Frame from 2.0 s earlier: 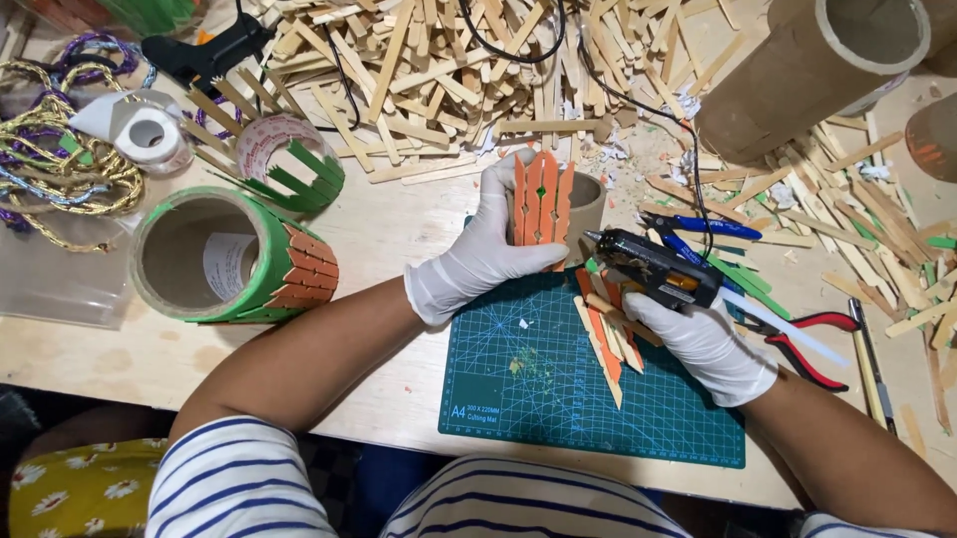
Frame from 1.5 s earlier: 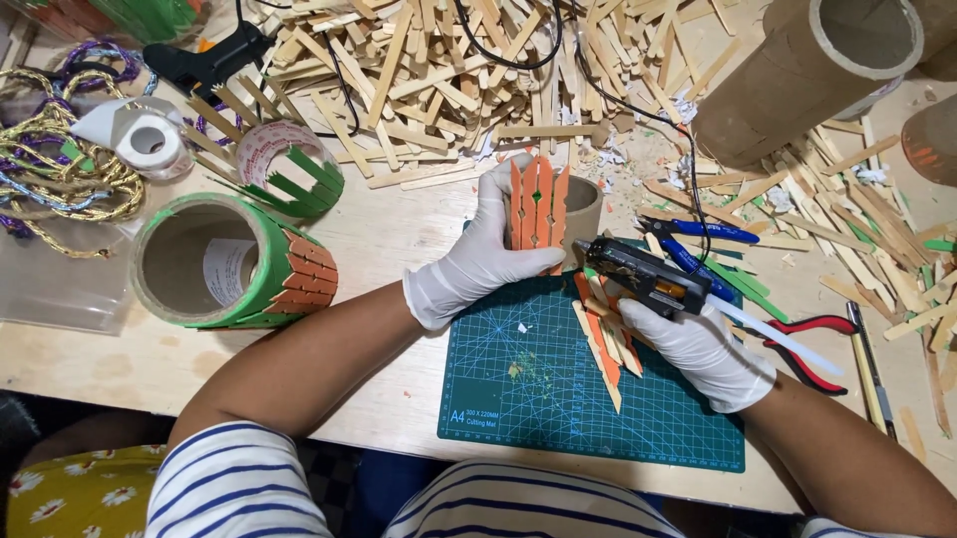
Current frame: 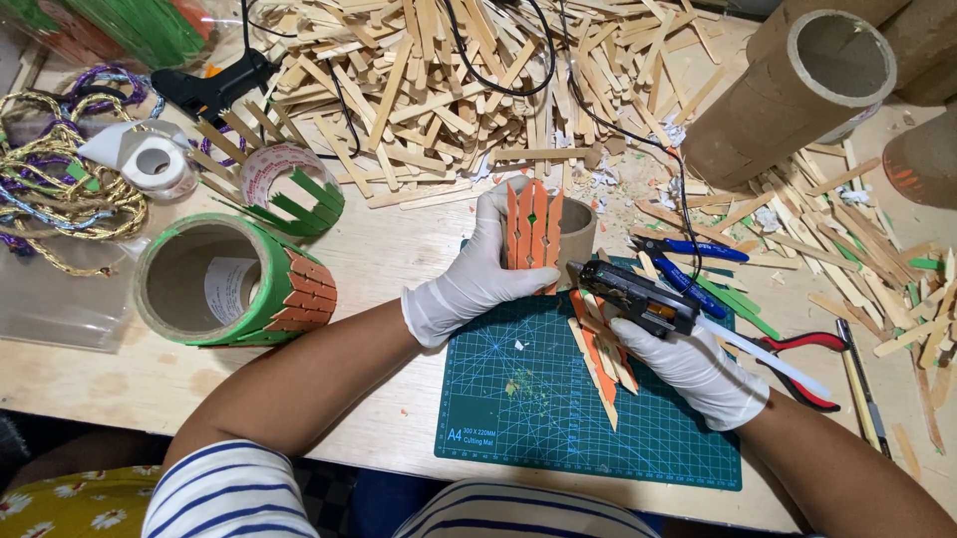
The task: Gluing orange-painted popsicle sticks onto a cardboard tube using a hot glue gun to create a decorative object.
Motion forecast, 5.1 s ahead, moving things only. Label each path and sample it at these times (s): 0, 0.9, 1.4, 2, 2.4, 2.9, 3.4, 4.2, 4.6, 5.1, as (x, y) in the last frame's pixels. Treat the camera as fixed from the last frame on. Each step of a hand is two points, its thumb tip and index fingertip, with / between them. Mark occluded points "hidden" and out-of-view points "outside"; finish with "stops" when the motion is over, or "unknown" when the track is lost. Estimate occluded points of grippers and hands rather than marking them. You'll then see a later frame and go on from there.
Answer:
black hot glue gun with glue stick: (639, 296) (637, 297) (635, 296) (633, 298) (624, 301) (778, 161) (836, 69) (852, 86) stops
notched orange popsicle stick: hidden hidden hidden hidden hidden (602, 341) (602, 341) (602, 341) (602, 341) (609, 320)
orange popsicle stick with plain wood back: hidden hidden hidden hidden hidden (612, 344) (612, 344) (603, 317) (594, 304) (614, 292)
right hand: (594, 313)/(596, 280) (585, 313)/(589, 278) (589, 314)/(594, 280) (586, 312)/(592, 277) (603, 315)/(615, 305) (808, 196)/(793, 158) (876, 108)/(869, 90) (636, 328)/(633, 325) (629, 358)/(608, 356) (621, 352)/(608, 342)

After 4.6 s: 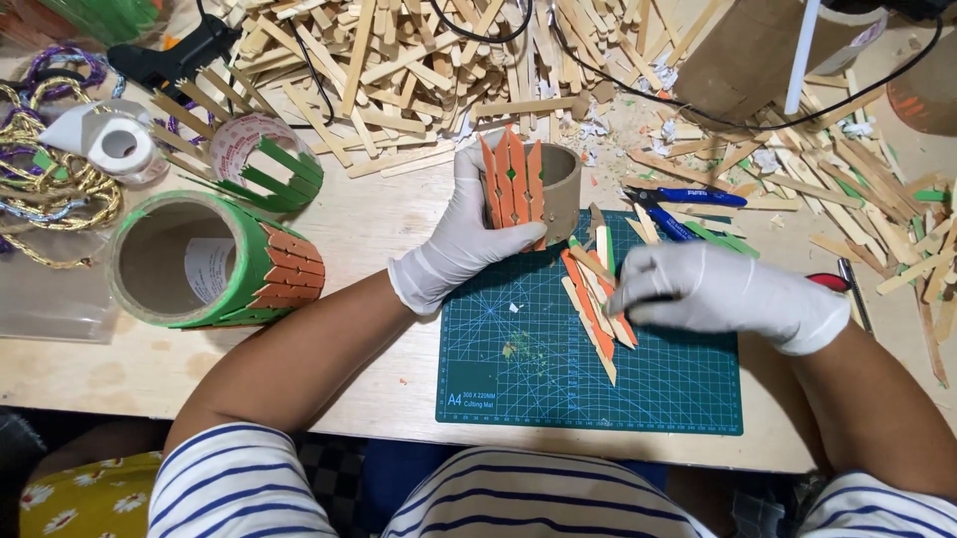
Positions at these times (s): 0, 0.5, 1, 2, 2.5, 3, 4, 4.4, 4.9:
short cardboard tube with orange sticks: (532, 191) (532, 193) (545, 206) (549, 214) stops
notched orange popsicle stick: (598, 299) (607, 280) (646, 276) (600, 216) (593, 216) (581, 222) stops
orange popsicle stick with plain wood back: (592, 265) (612, 250) (626, 275) stops
left hand: (541, 228)/(510, 157) (542, 229)/(509, 152) (551, 244)/(523, 147) (553, 250)/(538, 158) (557, 251)/(540, 155) (559, 251)/(542, 157) (563, 253)/(546, 180) stops
right hand: (631, 317)/(609, 316) (621, 311)/(607, 302) (664, 248)/(658, 251) (609, 172)/(603, 169) (600, 179)/(598, 169) (587, 187)/(588, 174) (577, 189)/(582, 176) (575, 188)/(579, 171) (574, 191)/(575, 173)

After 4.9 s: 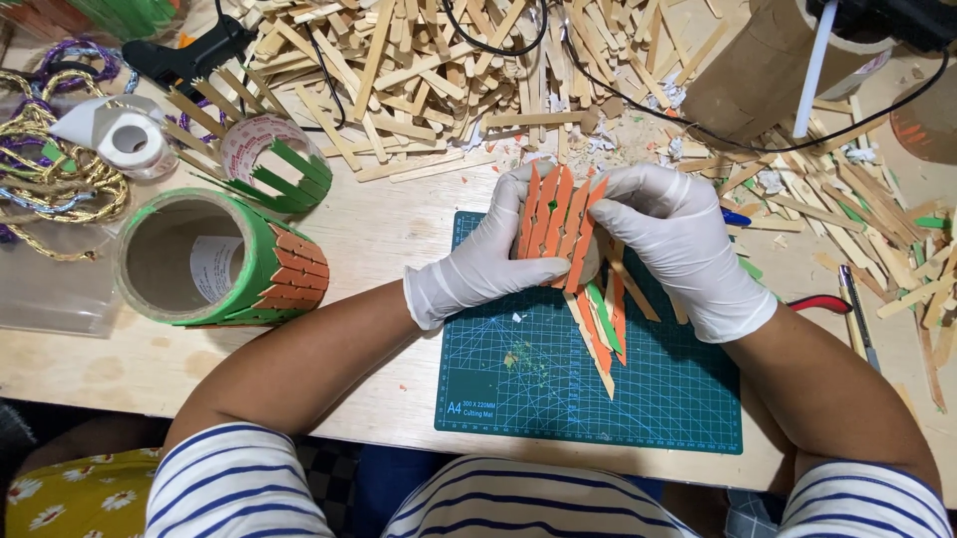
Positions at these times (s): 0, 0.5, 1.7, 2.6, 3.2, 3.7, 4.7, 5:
short cardboard tube with orange sticks: (559, 227) (559, 227) (557, 218) (554, 216) (550, 232) (536, 238) stops
notched orange popsicle stick: (585, 235) (584, 235) (580, 222) (581, 220) (572, 258) (557, 274) stops
left hand: (572, 266)/(555, 198) (572, 267)/(556, 196) (574, 262)/(553, 177) (576, 261)/(551, 186) (513, 208)/(537, 192) (488, 184)/(530, 169) (492, 177)/(533, 171) (492, 176)/(533, 171)
right hand: (583, 203)/(585, 185) (582, 204)/(586, 187) (568, 271)/(587, 222) (570, 268)/(590, 220) (590, 249)/(584, 235) (570, 262)/(563, 262) (569, 258)/(558, 254) (569, 258)/(558, 249)

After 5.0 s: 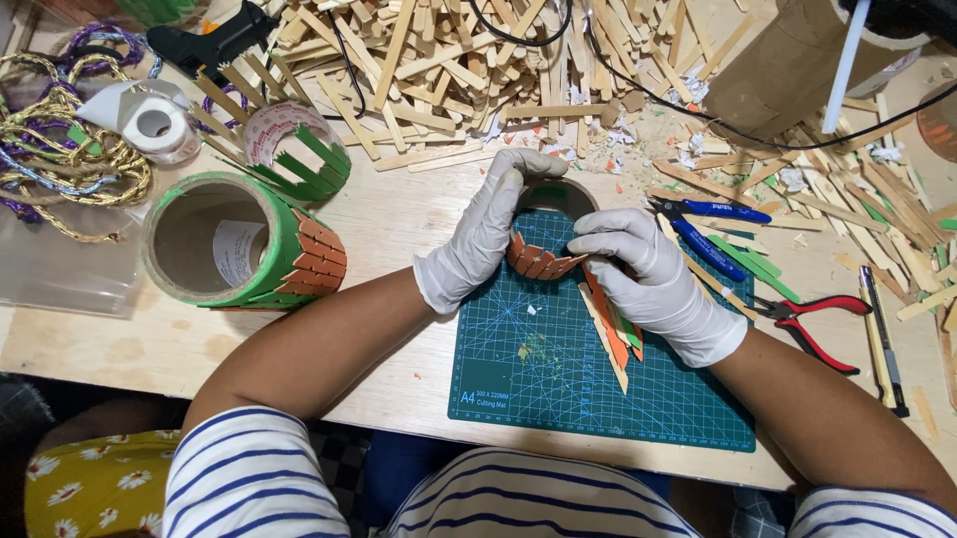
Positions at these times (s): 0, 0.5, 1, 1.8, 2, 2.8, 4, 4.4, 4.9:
short cardboard tube with orange sticks: (550, 230) (551, 229) (558, 228) (581, 216) (583, 213) (576, 209) (582, 204) (588, 199) (589, 200)
notched orange popsicle stick: (573, 263) (572, 262) (577, 260) (600, 221) (602, 218) (600, 210) (610, 207) (622, 200) (623, 202)
left hand: (513, 167)/(553, 164) (512, 168)/(552, 164) (511, 170)/(551, 160) (580, 249)/(558, 152) (584, 243)/(565, 158) (589, 242)/(573, 170) (573, 223)/(568, 164) stops
right hand: (586, 253)/(575, 243) (587, 254)/(574, 240) (595, 250)/(584, 243) (628, 233)/(638, 190) (614, 249)/(628, 204) (594, 247)/(607, 203) (597, 250)/(620, 194) (610, 245)/(633, 187) (614, 243)/(635, 184)

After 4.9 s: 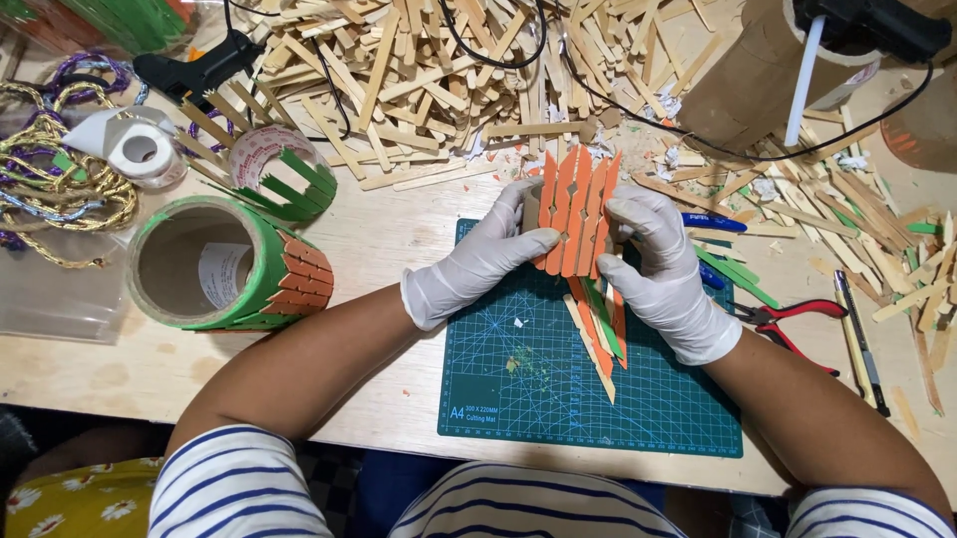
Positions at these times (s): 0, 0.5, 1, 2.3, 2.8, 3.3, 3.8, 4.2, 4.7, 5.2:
short cardboard tube with orange sticks: (571, 215) (569, 216) (556, 230) (556, 218) (552, 210) (550, 208) (550, 209) (548, 209) stops
black hot glue gun with glue stick: (857, 21) (857, 21) (857, 21) (791, 111) (660, 244) (659, 246) (656, 249) (648, 257) (644, 268) (642, 262)
notched orange popsicle stick: (604, 217) (601, 217) (579, 235) (574, 225) (566, 211) (562, 210) (562, 211) (560, 212) (553, 210) (546, 207)
left hand: (559, 235)/(549, 176) (555, 231)/(548, 177) (564, 267)/(551, 180) (556, 242)/(538, 166) (559, 237)/(539, 173) (554, 233)/(532, 171) (554, 239)/(533, 171) (555, 251)/(532, 175) (551, 239)/(527, 165) (551, 239)/(534, 173)
right hand: (597, 256)/(615, 199) (584, 266)/(610, 194) (579, 278)/(596, 215) (776, 182)/(802, 70) (664, 257)/(649, 217) (614, 284)/(604, 232) (621, 286)/(607, 233) (620, 288)/(607, 234) (625, 294)/(616, 233) (606, 281)/(602, 246)

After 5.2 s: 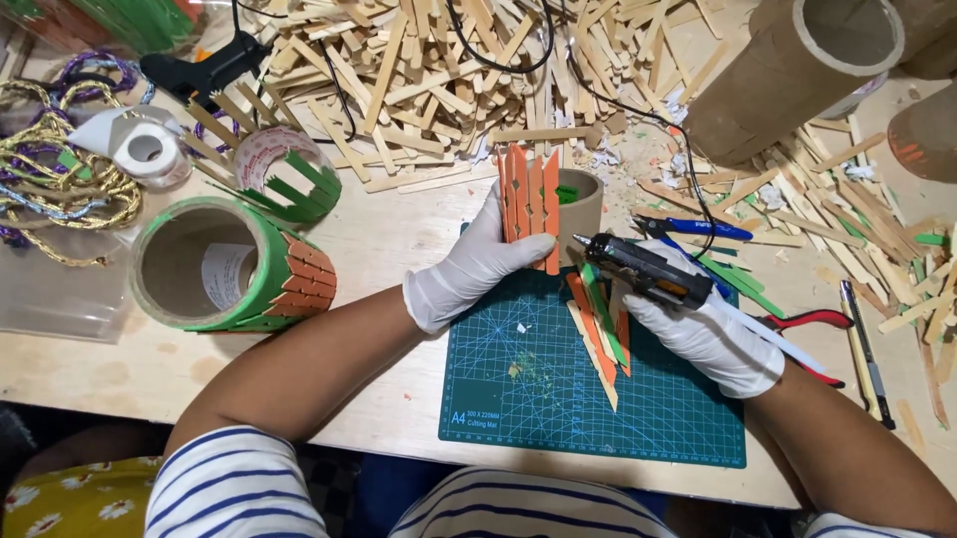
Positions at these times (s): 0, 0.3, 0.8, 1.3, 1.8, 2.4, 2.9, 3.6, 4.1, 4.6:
notched orange popsicle stick: (552, 212) (565, 218) (572, 221) (564, 209) (557, 204) stops
left hand: (556, 244)/(540, 178) (560, 251)/(543, 175) (570, 265)/(546, 169) (564, 256)/(538, 165) (564, 249)/(533, 156) stops
right hand: (612, 288)/(607, 253) (627, 307)/(606, 280) (610, 310)/(584, 285) (627, 283)/(622, 244) (615, 288)/(621, 258) (615, 283)/(623, 258) stops

